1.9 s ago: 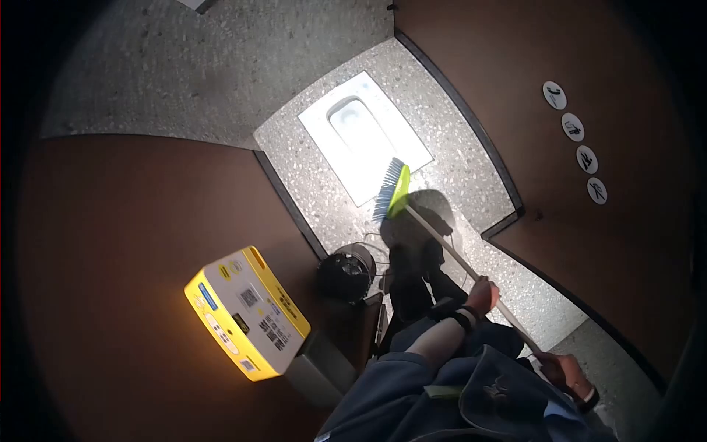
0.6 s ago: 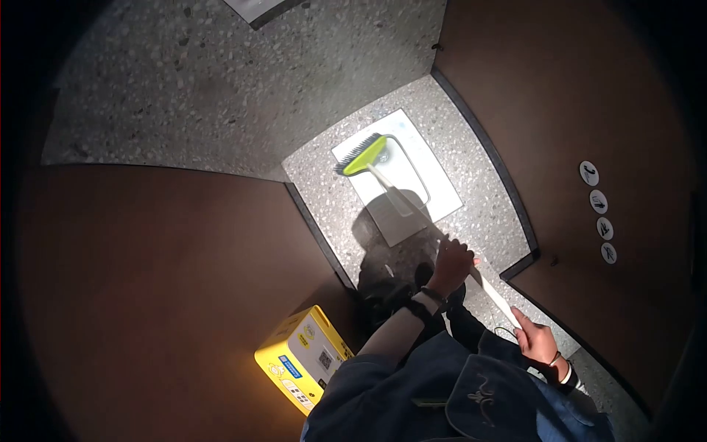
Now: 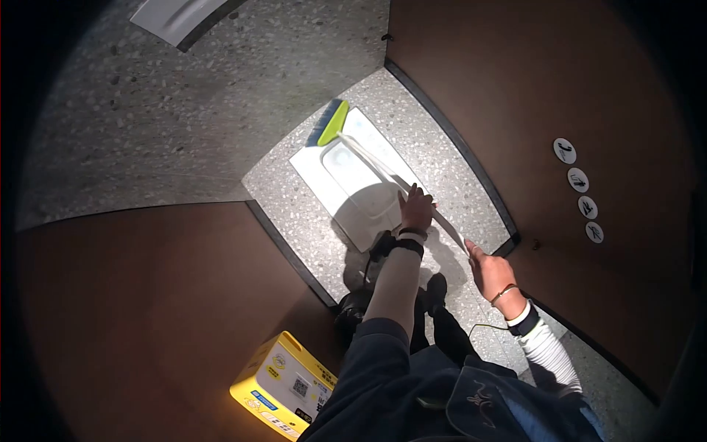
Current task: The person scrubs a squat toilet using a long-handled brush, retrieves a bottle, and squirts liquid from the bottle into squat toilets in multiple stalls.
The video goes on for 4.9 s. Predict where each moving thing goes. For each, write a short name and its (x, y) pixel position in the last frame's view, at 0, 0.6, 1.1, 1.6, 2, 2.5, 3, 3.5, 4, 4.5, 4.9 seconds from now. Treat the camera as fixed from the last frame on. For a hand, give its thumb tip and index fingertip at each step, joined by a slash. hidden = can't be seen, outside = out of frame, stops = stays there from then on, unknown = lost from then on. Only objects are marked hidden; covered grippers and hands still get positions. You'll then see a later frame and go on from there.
long-handled green scrub brush: (381, 171) (457, 249) (482, 288) (456, 249) (421, 219) (450, 259) (429, 227) (404, 207) (374, 221) (409, 181) (460, 252)
left hand: (435, 204)/(429, 203) (496, 308)/(490, 307) (516, 340)/(514, 340) (496, 291)/(493, 293) (457, 253)/(455, 256) (495, 309)/(493, 311) (478, 275)/(472, 279) (450, 247)/(447, 248) (425, 259)/(420, 259) (440, 218)/(439, 220) (496, 309)/(493, 311)
right hand: (475, 263)/(471, 244) (530, 373)/(532, 355) (557, 393)/(558, 377) (546, 362)/(546, 346) (505, 321)/(504, 304) (543, 370)/(544, 353) (520, 345)/(520, 326) (498, 311)/(497, 293) (489, 316)/(483, 299) (485, 278)/(485, 260) (532, 375)/(534, 357)

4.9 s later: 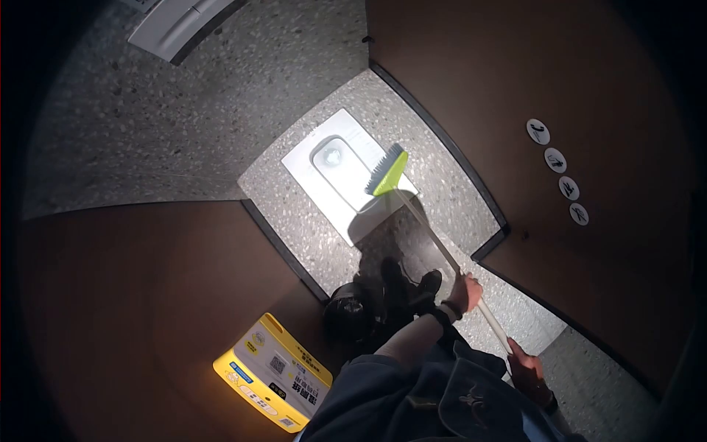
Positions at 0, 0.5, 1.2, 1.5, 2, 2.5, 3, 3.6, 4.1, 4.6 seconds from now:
long-handled green scrub brush: (432, 235) (467, 275) (424, 243) (451, 245) (385, 203) (408, 193) (394, 169) (403, 130) (433, 136) (399, 171)
left hand: (474, 294)/(472, 295) (511, 326)/(509, 327) (480, 293)/(472, 293) (491, 289)/(490, 289) (444, 243)/(438, 242) (470, 218)/(471, 219) (473, 193)/(465, 194) (457, 151)/(450, 154) (488, 162)/(484, 162) (468, 190)/(460, 182)
right hand: (510, 359)/(511, 340) (550, 384)/(550, 368) (521, 359)/(521, 335) (532, 350)/(531, 333) (487, 299)/(482, 281) (523, 260)/(513, 244) (542, 237)/(529, 217) (513, 138)/(503, 136) (553, 164)/(541, 154) (552, 223)/(534, 201)

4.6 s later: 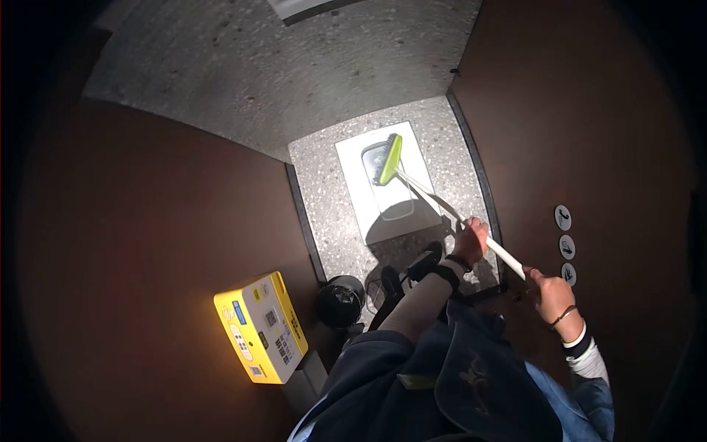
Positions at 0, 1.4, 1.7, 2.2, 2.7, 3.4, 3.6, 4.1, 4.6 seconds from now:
long-handled green scrub brush: (440, 206) (435, 165) (437, 176) (428, 206) (409, 176) (440, 188) (450, 179) (429, 143) (439, 163)
left hand: (485, 242)/(482, 233) (433, 336)/(433, 336) (415, 347)/(416, 347) (409, 348)/(412, 346) (428, 352)/(431, 350) (413, 341)/(417, 341) (406, 339)/(408, 338) (434, 341)/(437, 341) (424, 331)/(427, 330)
right hand: (537, 294)/(530, 272) (509, 107)/(498, 107) (525, 142)/(522, 141) (485, 149)/(481, 146) (455, 140)/(460, 131) (524, 184)/(512, 178) (544, 158)/(528, 155) (504, 97)/(491, 96) (506, 110)/(498, 108)

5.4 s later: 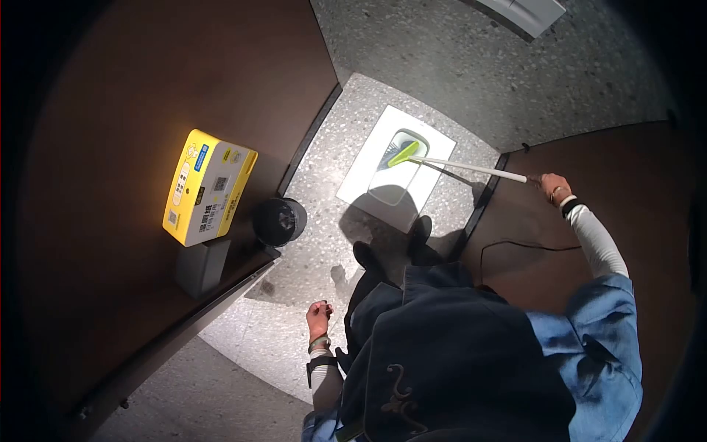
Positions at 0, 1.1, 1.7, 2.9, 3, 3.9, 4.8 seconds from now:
long-handled green scrub brush: (463, 166) (460, 161) (465, 171) (463, 197) (467, 204) (463, 166) (468, 160)
left hand: (322, 302)/(325, 302) (333, 316)/(335, 317) (332, 297)/(334, 298) (329, 297)/(331, 298) (326, 291)/(328, 293) (328, 297)/(330, 298) (335, 299)/(337, 300)
right hand: (540, 184)/(534, 177) (540, 175)/(538, 172) (547, 186)/(545, 183) (536, 241)/(536, 239) (537, 242)/(537, 240) (555, 178)/(551, 172) (542, 176)/(539, 173)

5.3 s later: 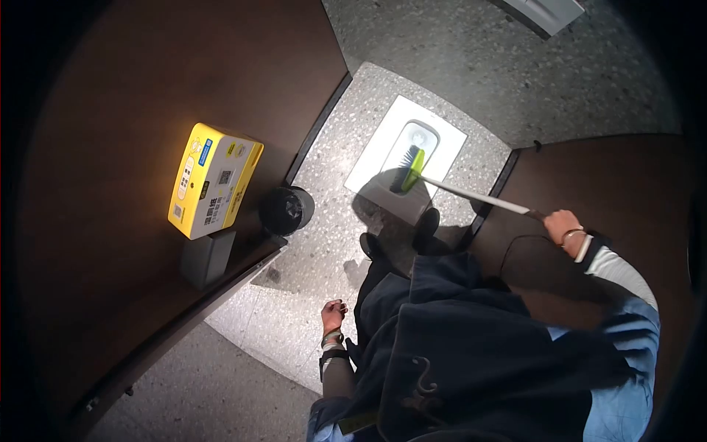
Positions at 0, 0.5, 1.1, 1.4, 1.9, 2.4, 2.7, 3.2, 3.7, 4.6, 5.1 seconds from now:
long-handled green scrub brush: (471, 194) (479, 177) (481, 158) (479, 165) (485, 142) (482, 169) (472, 150) (480, 151) (470, 171) (473, 176) (467, 179)
left hand: (337, 301)/(340, 301) (338, 286)/(340, 287) (349, 310)/(351, 310) (347, 297)/(350, 297) (343, 302)/(345, 302) (348, 301)/(350, 302) (346, 305)/(348, 305) (345, 294)/(347, 295) (345, 302)/(347, 304) (341, 298)/(342, 299) (335, 302)/(338, 302)
right hand: (550, 224)/(551, 226) (564, 211)/(565, 212) (563, 169)/(563, 167) (559, 183)/(554, 178) (572, 147)/(556, 136) (563, 186)/(557, 177) (549, 159)/(547, 155) (564, 158)/(566, 159) (551, 191)/(548, 184) (557, 198)/(552, 187) (553, 216)/(555, 219)

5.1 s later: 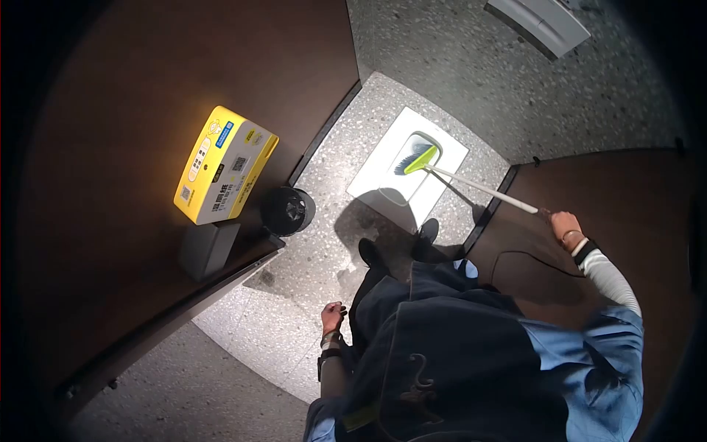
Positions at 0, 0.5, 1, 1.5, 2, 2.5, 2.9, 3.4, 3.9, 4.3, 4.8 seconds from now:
long-handled green scrub brush: (475, 186) (461, 199) (456, 212) (435, 224) (456, 214) (475, 219) (489, 190) (433, 188) (436, 159) (435, 212) (441, 271)
left hand: (339, 302)/(341, 303) (329, 299)/(331, 301) (439, 260)/(443, 245) (471, 277)/(461, 273) (501, 266)/(489, 263) (510, 255)/(500, 257) (513, 241)/(506, 240) (438, 246)/(437, 246) (432, 214)/(435, 204) (412, 274)/(409, 269) (419, 350)/(420, 350)
right hand: (554, 222)/(555, 224) (531, 243)/(529, 237) (535, 301)/(530, 286) (494, 312)/(491, 294) (532, 313)/(530, 298) (540, 298)/(541, 291) (551, 292)/(553, 277) (456, 290)/(458, 282) (425, 261)/(429, 250) (404, 319)/(413, 307) (417, 408)/(431, 398)

